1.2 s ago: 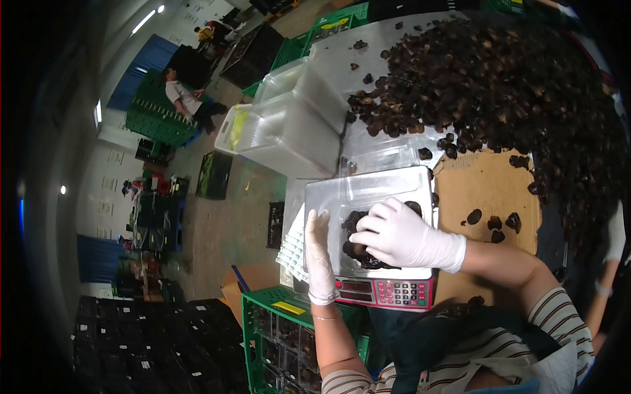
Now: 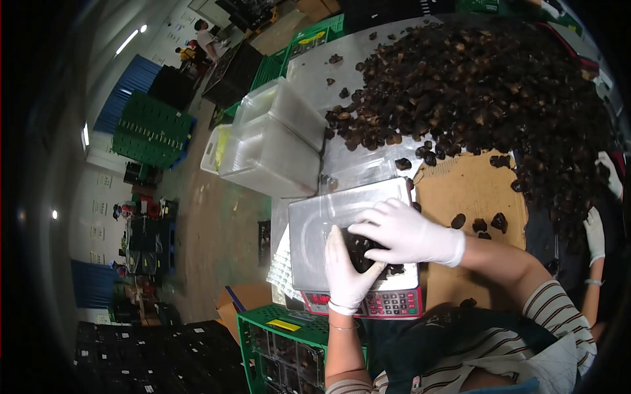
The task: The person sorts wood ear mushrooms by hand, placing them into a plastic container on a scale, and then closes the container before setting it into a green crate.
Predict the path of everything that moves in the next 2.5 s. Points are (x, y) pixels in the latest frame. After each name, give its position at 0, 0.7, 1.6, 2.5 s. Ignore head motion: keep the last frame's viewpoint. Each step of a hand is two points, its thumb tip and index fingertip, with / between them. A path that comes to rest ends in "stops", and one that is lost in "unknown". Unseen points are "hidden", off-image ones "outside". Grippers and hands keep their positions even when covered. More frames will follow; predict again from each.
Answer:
left hand: (381, 261)/(333, 225) (333, 266)/(294, 242) (381, 277)/(340, 228) (360, 289)/(350, 283)
right hand: (372, 248)/(359, 229) (472, 197)/(469, 185) (396, 251)/(387, 237) (428, 251)/(426, 240)

